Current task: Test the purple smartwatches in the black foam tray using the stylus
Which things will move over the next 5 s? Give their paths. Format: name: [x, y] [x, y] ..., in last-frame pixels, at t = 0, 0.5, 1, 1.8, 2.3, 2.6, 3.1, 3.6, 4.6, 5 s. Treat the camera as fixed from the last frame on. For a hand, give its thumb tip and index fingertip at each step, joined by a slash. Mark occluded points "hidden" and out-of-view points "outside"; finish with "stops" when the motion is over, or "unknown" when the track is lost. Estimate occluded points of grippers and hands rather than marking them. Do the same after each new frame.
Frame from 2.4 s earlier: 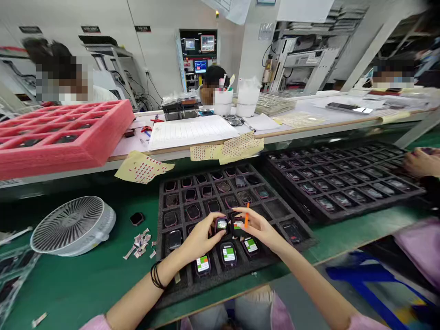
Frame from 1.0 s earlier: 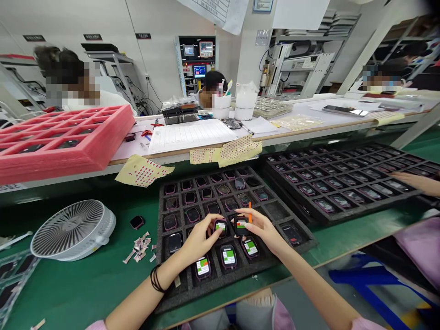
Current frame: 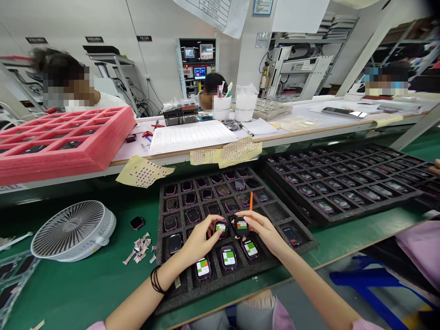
right hand: [244, 218]/[235, 217] [244, 218]/[235, 218] [242, 221]/[234, 218] [240, 223]/[234, 215] [241, 222]/[234, 216] [240, 224]/[233, 219] [238, 228]/[230, 221] stops

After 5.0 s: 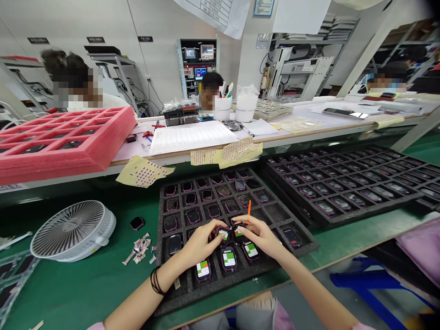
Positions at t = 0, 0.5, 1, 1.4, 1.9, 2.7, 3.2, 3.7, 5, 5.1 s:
orange stylus: [250, 208] [252, 207] [252, 207] [252, 206] [246, 208] [270, 224] [247, 240] [246, 239] [286, 244] [286, 244]
purple smartwatch: [224, 235] [217, 224] [217, 224] [219, 225] [229, 236] [222, 231] [231, 245] stops
left hand: [225, 233]/[228, 229] [214, 219]/[219, 217] [218, 224]/[219, 217] [221, 234]/[222, 218] [223, 239]/[235, 226] [232, 239]/[230, 219] [239, 253]/[242, 232] [239, 256]/[243, 233] [238, 256]/[237, 231] [238, 256]/[238, 231]
right hand: [238, 228]/[231, 221] [239, 227]/[234, 214] [242, 226]/[235, 213] [241, 225]/[233, 212] [232, 238]/[224, 218] [260, 223]/[249, 218] [240, 252]/[226, 235] [237, 257]/[224, 232] [273, 235]/[254, 249] [274, 235]/[255, 248]

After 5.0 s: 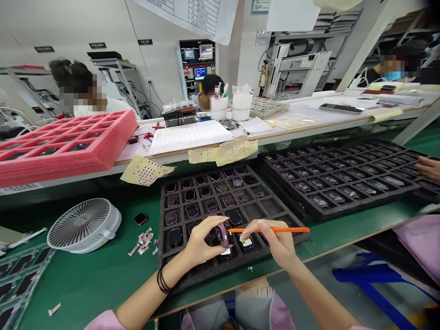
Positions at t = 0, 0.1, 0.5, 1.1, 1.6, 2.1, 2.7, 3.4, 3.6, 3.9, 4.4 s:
orange stylus: [269, 230] [270, 230] [274, 232] [273, 237] [270, 238] [277, 243] [404, 267] [279, 251] [240, 248] [230, 243] [223, 249]
purple smartwatch: [222, 237] [222, 236] [223, 236] [221, 235] [220, 235] [223, 230] [262, 203] [253, 214] stops
left hand: [230, 244]/[228, 221] [230, 244]/[229, 221] [230, 244]/[229, 221] [231, 244]/[229, 221] [231, 244]/[228, 221] [233, 239]/[232, 216] [273, 214]/[263, 199] [227, 237]/[225, 239] [199, 265]/[204, 249] [196, 270]/[198, 252] [197, 269]/[199, 252]
right hand: [258, 223]/[242, 235] [259, 222]/[243, 235] [263, 223]/[245, 237] [259, 226]/[243, 241] [256, 229]/[240, 243] [263, 233]/[245, 240] [382, 247]/[346, 242] [269, 246]/[256, 251] [234, 246]/[224, 238] [224, 242]/[217, 229] [215, 245]/[210, 250]

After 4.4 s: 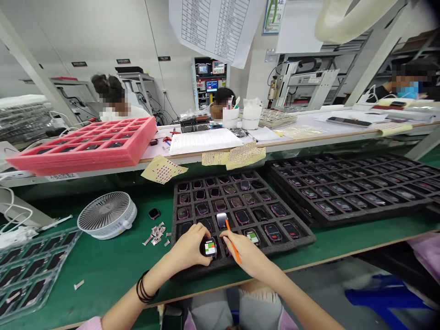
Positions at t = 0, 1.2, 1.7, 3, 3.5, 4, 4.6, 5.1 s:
orange stylus: [232, 241] [252, 207] [252, 209] [252, 209] [251, 209] stops
purple smartwatch: [210, 247] [218, 209] [220, 212] [220, 212] [220, 212] [221, 211] [222, 213] [223, 215]
purple smartwatch: [228, 247] [240, 211] [241, 214] [238, 212] stops
left hand: [208, 257]/[210, 242] [218, 203]/[222, 203] [223, 211]/[224, 207] [219, 206]/[224, 207] [221, 208]/[225, 206] [224, 213]/[225, 205] [225, 215]/[226, 207] [226, 216]/[227, 210]
right hand: [225, 237]/[220, 242] [242, 203]/[237, 206] [242, 205]/[238, 208] [241, 209]/[238, 205] [241, 209]/[238, 205] [240, 210]/[236, 205] [237, 213]/[235, 206] [236, 214]/[234, 206]

